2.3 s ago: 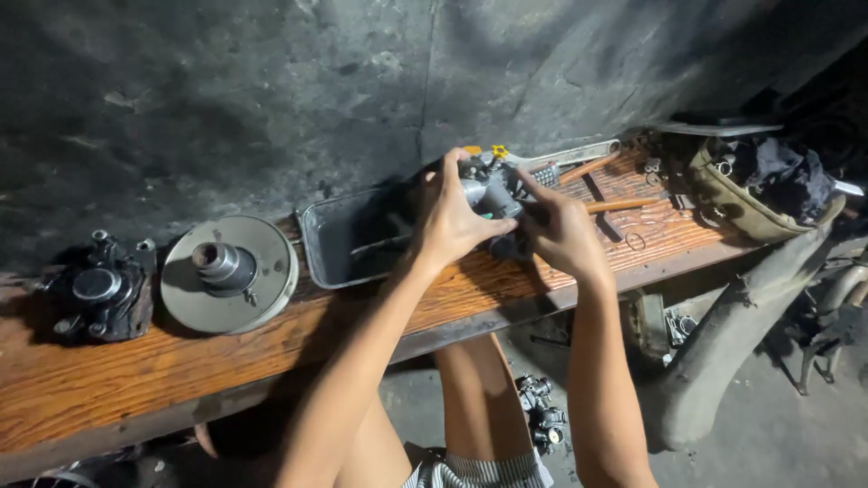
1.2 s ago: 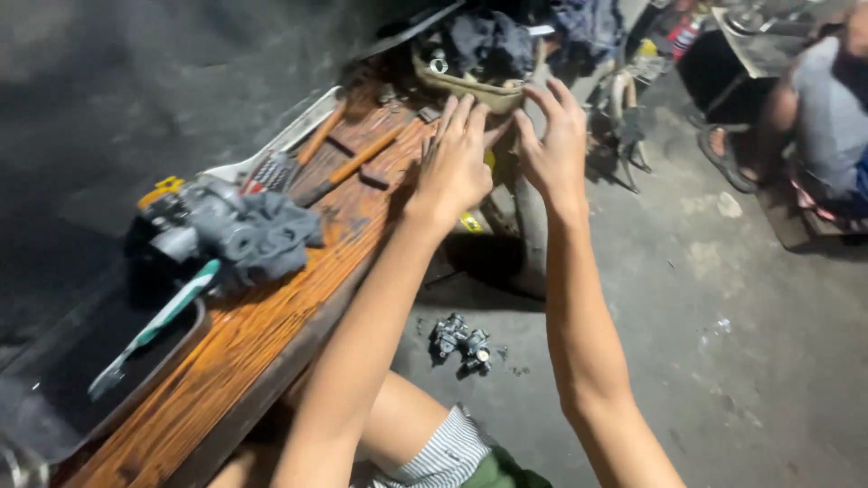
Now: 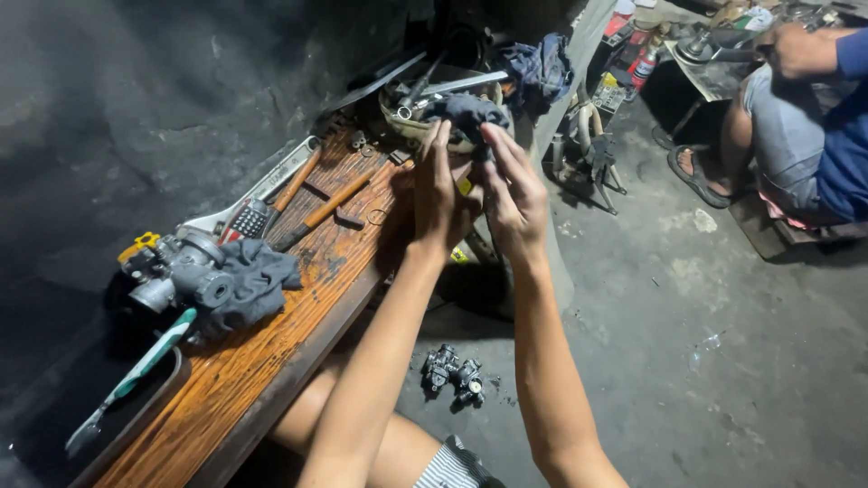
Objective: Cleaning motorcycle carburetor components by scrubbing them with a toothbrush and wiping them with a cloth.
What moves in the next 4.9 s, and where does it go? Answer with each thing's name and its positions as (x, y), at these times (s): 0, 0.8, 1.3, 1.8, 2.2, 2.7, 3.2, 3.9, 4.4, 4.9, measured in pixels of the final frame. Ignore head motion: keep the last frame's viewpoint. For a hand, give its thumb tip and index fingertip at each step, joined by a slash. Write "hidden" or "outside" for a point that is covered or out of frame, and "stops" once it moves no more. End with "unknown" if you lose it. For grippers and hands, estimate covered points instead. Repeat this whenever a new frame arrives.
silver carburetor with yellow knob: (174, 270) (174, 270) (174, 270) (174, 270) (174, 270) (174, 270) (174, 270) (174, 270) (214, 269) (95, 300)
dark navy cloth: (468, 117) (308, 268) (334, 283) (312, 296) (320, 334) (323, 305) (289, 341) (374, 296) (392, 267) (259, 289)
left hand: (481, 177)/(450, 119) (246, 295)/(257, 302) (240, 336)/(233, 325) (331, 347)/(299, 294) (256, 338)/(221, 311) (283, 356)/(267, 327) (214, 366)/(209, 354) (277, 386)/(278, 388) (204, 254)/(193, 244) (113, 291)/(88, 281)
right hand: (487, 163)/(486, 127) (330, 276)/(309, 253) (364, 251)/(340, 253) (359, 288)/(332, 302) (360, 275)/(330, 279) (350, 305)/(348, 311) (325, 334)/(338, 260) (330, 341)/(314, 332) (367, 300)/(356, 297) (276, 287)/(258, 287)

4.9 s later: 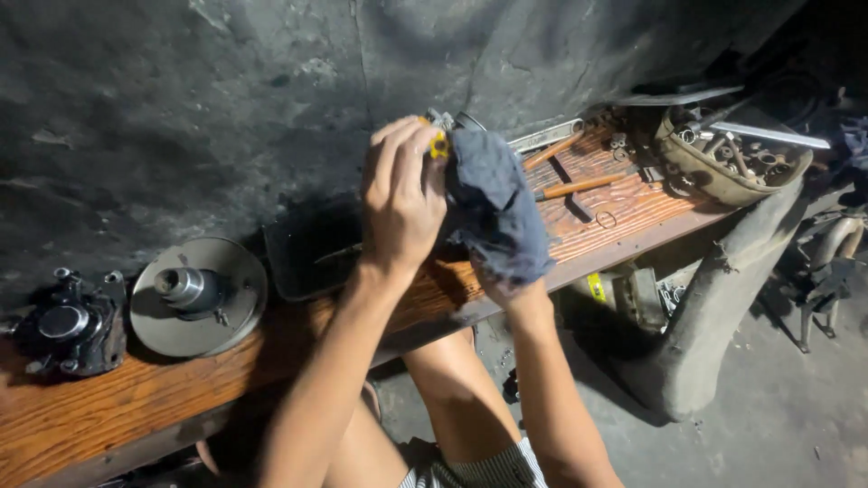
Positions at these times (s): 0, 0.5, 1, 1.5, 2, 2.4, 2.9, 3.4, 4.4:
silver carburetor with yellow knob: (445, 142) (399, 230) (350, 249) (330, 265) (336, 268) (366, 325) (317, 289) (323, 313) (295, 300)
dark navy cloth: (495, 203) (540, 195) (468, 238) (462, 259) (497, 329) (470, 224) (418, 340) (454, 273) (484, 241)
left hand: (450, 143)/(440, 127) (402, 218)/(380, 203) (384, 293)/(390, 274) (329, 276)/(331, 268) (327, 284)/(309, 268) (346, 321)/(343, 291) (272, 283)/(260, 268) (343, 294)/(326, 275) (318, 281)/(295, 266)
right hand: (535, 206)/(519, 199) (564, 190)/(558, 180) (443, 260)/(429, 241) (441, 250)/(437, 267) (442, 266)/(442, 274) (470, 265)/(470, 272) (426, 287)/(426, 295) (426, 301)/(430, 297) (502, 232)/(524, 224)

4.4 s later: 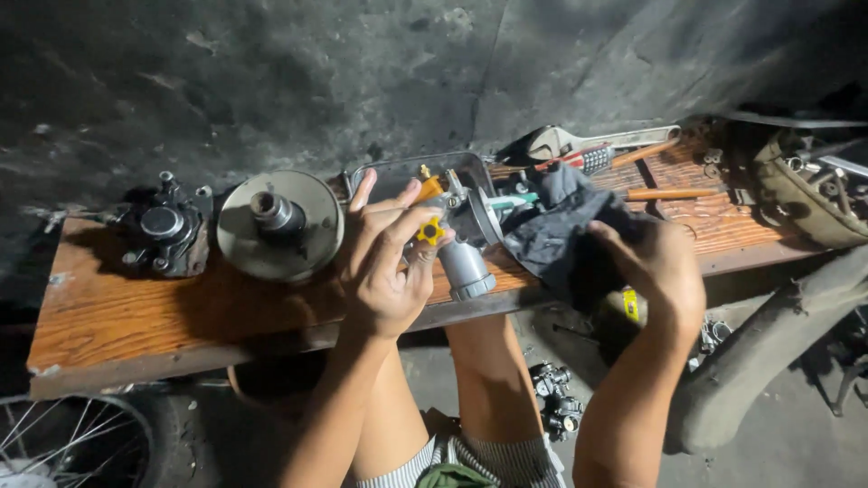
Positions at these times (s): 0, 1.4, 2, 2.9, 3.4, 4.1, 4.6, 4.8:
silver carburetor with yellow knob: (458, 237) (515, 250) (544, 252) (512, 261) (473, 231) (462, 235) (506, 261) (522, 265)
dark navy cloth: (570, 237) (570, 225) (579, 235) (583, 249) (512, 243) (515, 270) (538, 276) (563, 231)
left hand: (456, 228)/(439, 208) (508, 237)/(495, 219) (572, 265)/(554, 197) (529, 325)/(477, 188) (516, 256)/(428, 186) (515, 277)/(439, 197) (554, 329)/(477, 201) (549, 345)/(506, 200)
right hand: (595, 233)/(614, 232) (595, 280)/(616, 213) (547, 269)/(583, 229) (550, 257)/(567, 246) (505, 314)/(494, 284) (550, 315)/(518, 270) (560, 268)/(557, 207) (561, 256)/(586, 194)

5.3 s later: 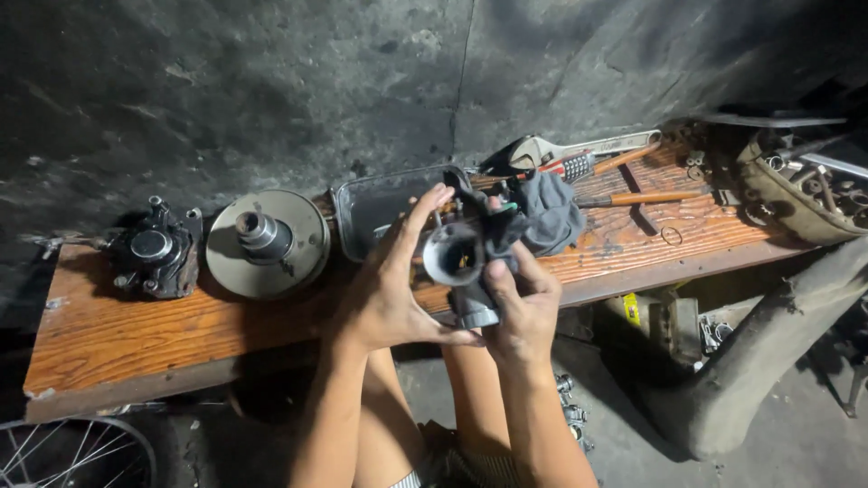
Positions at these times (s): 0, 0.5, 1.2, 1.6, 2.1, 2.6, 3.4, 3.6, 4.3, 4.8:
silver carburetor with yellow knob: (458, 260) (396, 258) (350, 254) (330, 239) (316, 229) (354, 235) (364, 244) (374, 257) (358, 255) (358, 273)
dark navy cloth: (496, 230) (466, 284) (396, 240) (344, 217) (419, 241) (409, 223) (424, 232) (433, 241) (443, 220) (441, 267)
left hand: (482, 343)/(440, 188) (443, 312)/(366, 202) (405, 287)/(317, 196) (357, 234)/(320, 203) (242, 267)/(302, 222) (321, 272)/(358, 237) (383, 309)/(362, 279) (419, 322)/(375, 258) (333, 324)/(350, 292) (350, 347)/(341, 249)
right hand: (486, 260)/(492, 219) (472, 299)/(475, 301) (428, 296)/(417, 276) (374, 245)/(353, 197) (470, 248)/(443, 242) (374, 268)/(394, 247) (391, 266)/(406, 251) (388, 274)/(413, 256) (446, 241)/(435, 239) (399, 283)/(412, 272)

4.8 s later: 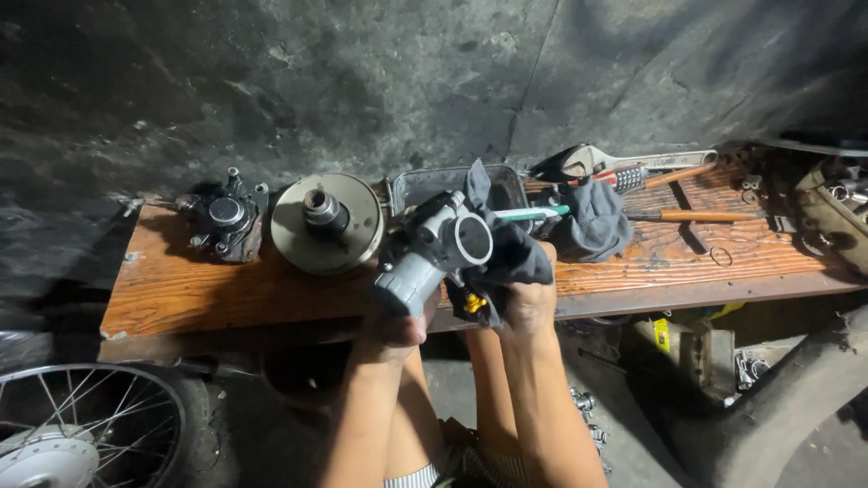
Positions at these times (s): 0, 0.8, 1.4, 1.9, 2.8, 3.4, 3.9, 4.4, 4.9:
silver carburetor with yellow knob: (434, 252) (426, 277) (429, 250) (473, 243) (453, 287) (446, 275) (451, 250) (441, 273) (448, 288)
dark navy cloth: (509, 258) (497, 291) (502, 241) (507, 291) (510, 293) (510, 281) (500, 263) (499, 272) (503, 271)
left hand: (422, 318)/(419, 229) (388, 327)/(412, 274) (378, 300)/(413, 245) (449, 298)/(424, 204) (447, 353)/(434, 238) (454, 322)/(420, 223) (451, 284)/(428, 200) (439, 317)/(431, 225) (437, 349)/(444, 245)
right hand: (467, 268)/(480, 259) (486, 275)/(503, 261) (463, 260)/(476, 254) (473, 271)/(494, 242) (482, 293)/(480, 240) (479, 284)/(490, 271) (497, 246)/(489, 250) (491, 253)/(487, 248) (486, 243)/(498, 265)

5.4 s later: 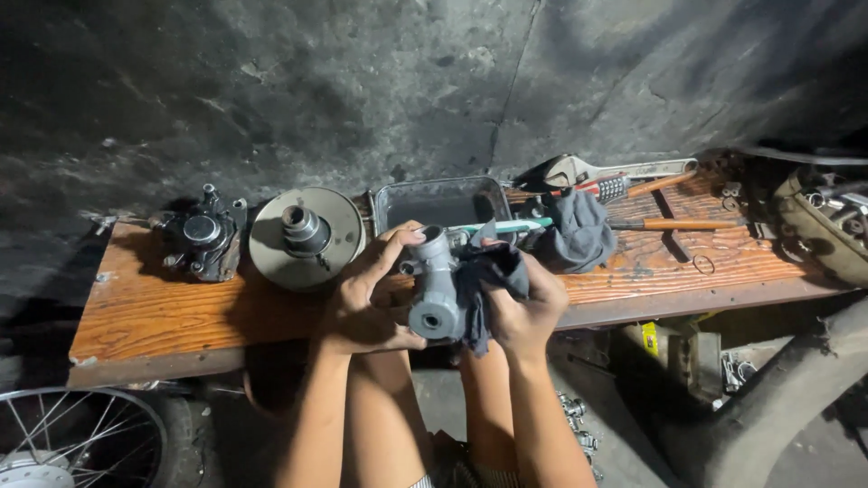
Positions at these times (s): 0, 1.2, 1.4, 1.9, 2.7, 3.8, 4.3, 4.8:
silver carburetor with yellow knob: (435, 285) (415, 272) (422, 290) (420, 293) (431, 300) (393, 278) (430, 284) (403, 265)
dark navy cloth: (488, 282) (463, 282) (476, 288) (473, 292) (492, 295) (513, 292) (490, 281) (488, 289)
left hand: (434, 334)/(425, 238) (409, 318)/(382, 241) (407, 314)/(382, 264) (395, 326)/(372, 285) (421, 347)/(410, 284) (352, 292)/(414, 260) (431, 298)/(392, 275) (455, 296)/(371, 249)
right hand: (472, 270)/(484, 256) (438, 311)/(450, 292) (452, 306)/(461, 294) (456, 302)/(457, 298) (493, 279)/(484, 279) (453, 280)/(466, 249) (449, 288)/(477, 261) (476, 292)/(475, 281)

